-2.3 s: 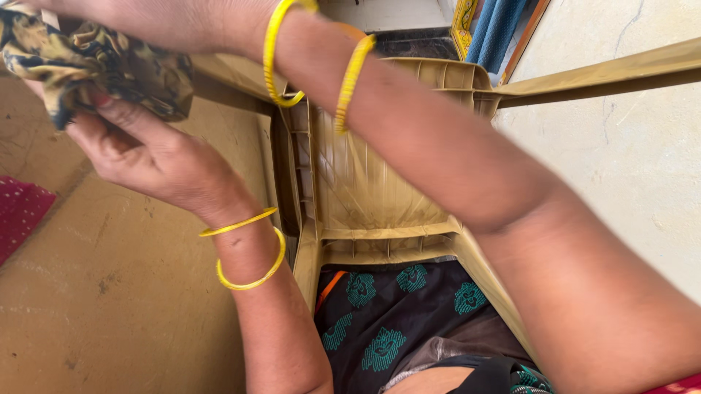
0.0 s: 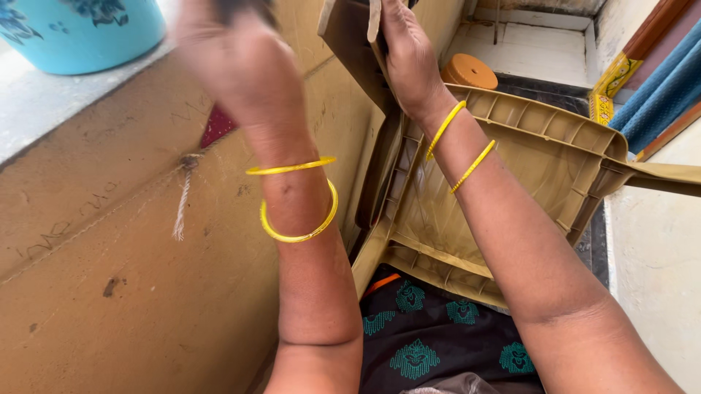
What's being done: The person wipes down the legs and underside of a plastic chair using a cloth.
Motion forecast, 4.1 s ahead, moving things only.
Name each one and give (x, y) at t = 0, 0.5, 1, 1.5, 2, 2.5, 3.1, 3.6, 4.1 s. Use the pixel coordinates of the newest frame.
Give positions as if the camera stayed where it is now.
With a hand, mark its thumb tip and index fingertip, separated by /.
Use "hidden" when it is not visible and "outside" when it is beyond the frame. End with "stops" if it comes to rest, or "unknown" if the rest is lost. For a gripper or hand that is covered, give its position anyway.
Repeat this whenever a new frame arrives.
black and tan patterned cloth: (241, 11) (316, 21) (329, 15) (344, 8) (396, 90) (382, 45) (402, 141) (367, 136) (382, 135)
tan plastic chair: (498, 192) (493, 190) (486, 191) (491, 173) (493, 167) (488, 189) (479, 196) stops
left hand: outside (306, 14)/(317, 12) (313, 3)/outside (292, 10)/outside (301, 13)/(351, 11) (296, 21)/outside (311, 82)/(309, 50) (337, 138)/(335, 137) (340, 164)/(339, 151)
right hand: (393, 0)/(355, 2) (387, 2)/outside outside/(335, 1) (360, 5)/outside (395, 95)/(399, 92) (380, 49)/(378, 35) (409, 132)/(407, 136) (400, 126)/(400, 131) (431, 103)/(425, 104)

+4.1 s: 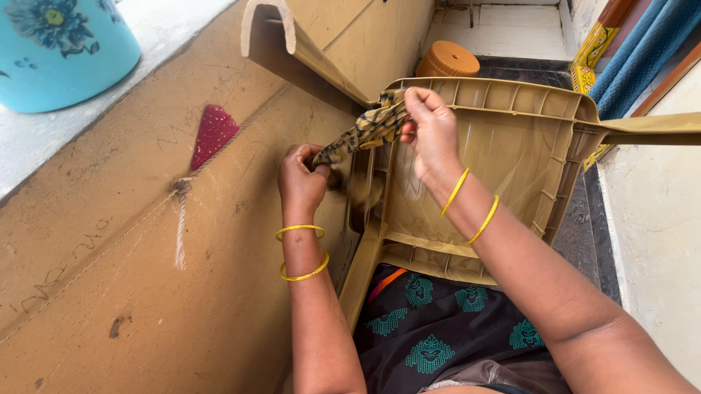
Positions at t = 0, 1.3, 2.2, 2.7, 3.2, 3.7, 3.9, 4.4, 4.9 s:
black and tan patterned cloth: (364, 131) (368, 77) outside outside (308, 12) outside (349, 84) (377, 92) (395, 140)
tan plastic chair: (476, 181) (501, 161) (490, 177) (484, 198) (488, 194) (469, 154) (466, 143) (440, 124) (452, 150)
left hand: (325, 166)/(322, 153) (356, 70)/(346, 33) (325, 6)/outside outside (310, 18)/outside (280, 21)/outside (285, 31)/(307, 12) (276, 52)/(299, 74) (284, 57)/(294, 58)
right hand: (409, 94)/(403, 95) (396, 102)/(394, 82) (298, 26)/outside outside outside outside (346, 13)/(318, 16) (374, 91)/(369, 88) (418, 118)/(408, 106)

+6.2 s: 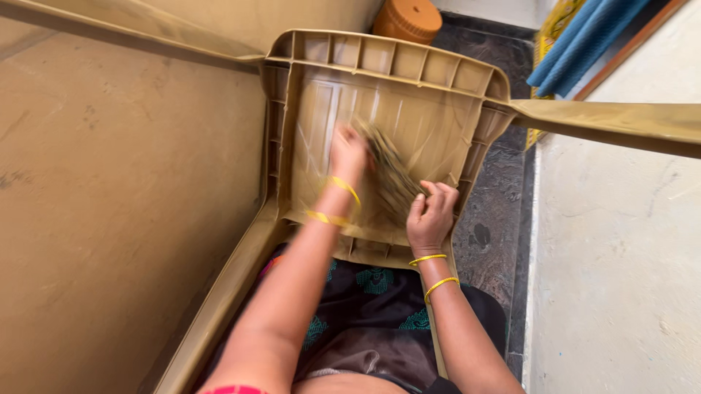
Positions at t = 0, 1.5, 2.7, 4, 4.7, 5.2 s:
black and tan patterned cloth: (389, 170) (416, 236) (281, 54) (307, 144) (326, 46) (430, 64)
tan plastic chair: (378, 148) (370, 150) (377, 142) (352, 148) (366, 152) (369, 152)
left hand: (361, 133)/(357, 131) (411, 217)/(411, 218) (301, 190)/(270, 172) (278, 110)/(266, 85) (299, 126)/(292, 84) (299, 134)/(289, 86)
right hand: (420, 195)/(423, 181) (426, 191)/(420, 182) (274, 101)/(267, 76) (301, 113)/(296, 112) (329, 74)/(313, 51) (450, 89)/(439, 77)

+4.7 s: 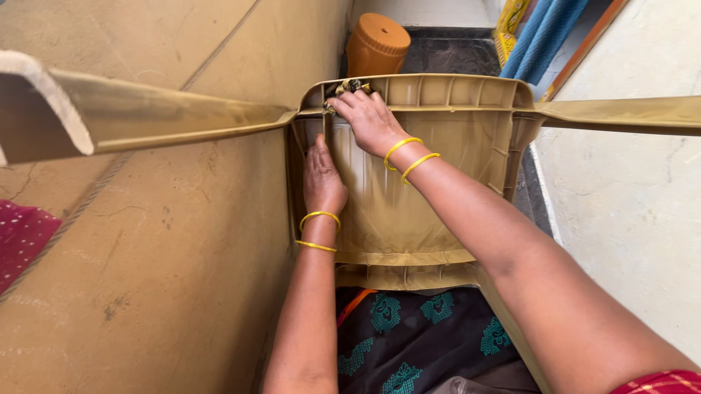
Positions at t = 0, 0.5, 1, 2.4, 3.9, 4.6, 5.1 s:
black and tan patterned cloth: (348, 92) (458, 88) (471, 88) (476, 136) (390, 122) (411, 95) (415, 98)
left hand: (331, 173)/(318, 134) (332, 180)/(316, 136) (333, 181)/(316, 137) (350, 191)/(321, 149) (289, 117)/(295, 106) (391, 105)/(372, 102) (373, 134)/(378, 104)
right hand: (356, 118)/(336, 99) (484, 107)/(469, 99) (459, 103)/(463, 93) (487, 125)/(483, 130) (491, 130)/(494, 122) (433, 104)/(444, 90) (444, 105)/(452, 99)

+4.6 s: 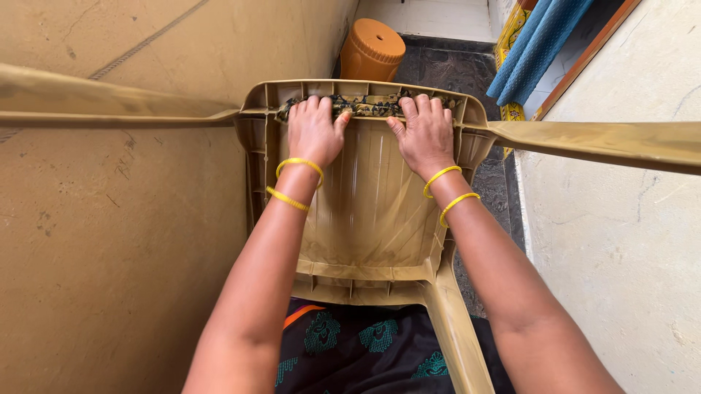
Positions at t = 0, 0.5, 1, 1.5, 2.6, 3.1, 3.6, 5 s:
black and tan patterned cloth: (367, 107) (369, 111) (385, 161) (392, 144) (482, 138) (479, 143) (468, 176) (477, 138)
left hand: (347, 115)/(328, 110) (326, 144)/(330, 113) (321, 169)/(331, 161) (357, 95)/(355, 87) (483, 141)/(470, 139) (465, 142)/(465, 143) (448, 206)/(467, 191) (391, 236)/(408, 168)
right hand: (388, 119)/(401, 105) (399, 121)/(408, 115) (423, 168)/(421, 163) (393, 218)/(405, 191) (450, 206)/(463, 189) (457, 210)/(469, 199) (474, 202)/(478, 192) (469, 165)/(466, 144)

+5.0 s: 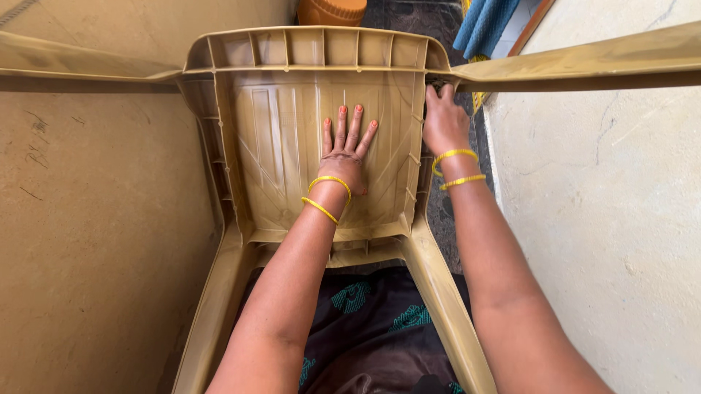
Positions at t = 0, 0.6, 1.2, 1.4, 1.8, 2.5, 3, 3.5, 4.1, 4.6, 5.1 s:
black and tan patterned cloth: (440, 85) (427, 207) (425, 145) (424, 153) (420, 216) (363, 139) (342, 124) (299, 107) (294, 207) (386, 197) (322, 103)
tan plastic chair: (321, 151) (322, 149) (319, 151) (323, 150) (322, 155) (331, 162) (326, 153) (336, 147) (334, 148) (339, 142) (339, 159)
left hand: (362, 194)/(373, 122) (363, 195)/(374, 119) (360, 193)/(371, 121) (359, 194)/(372, 123) (386, 199)/(384, 154) (304, 127)/(299, 129) (340, 151)/(320, 116) (275, 110)/(256, 73) (290, 212)/(265, 193) (366, 191)/(382, 185) (314, 186)/(285, 148)
right hand: (435, 115)/(430, 93) (438, 203)/(432, 183) (424, 163)/(428, 137) (429, 168)/(427, 145) (435, 221)/(421, 204) (426, 116)/(411, 106) (351, 159)/(365, 122) (313, 150)/(319, 116) (334, 228)/(314, 215) (390, 200)/(383, 203) (318, 119)/(330, 94)

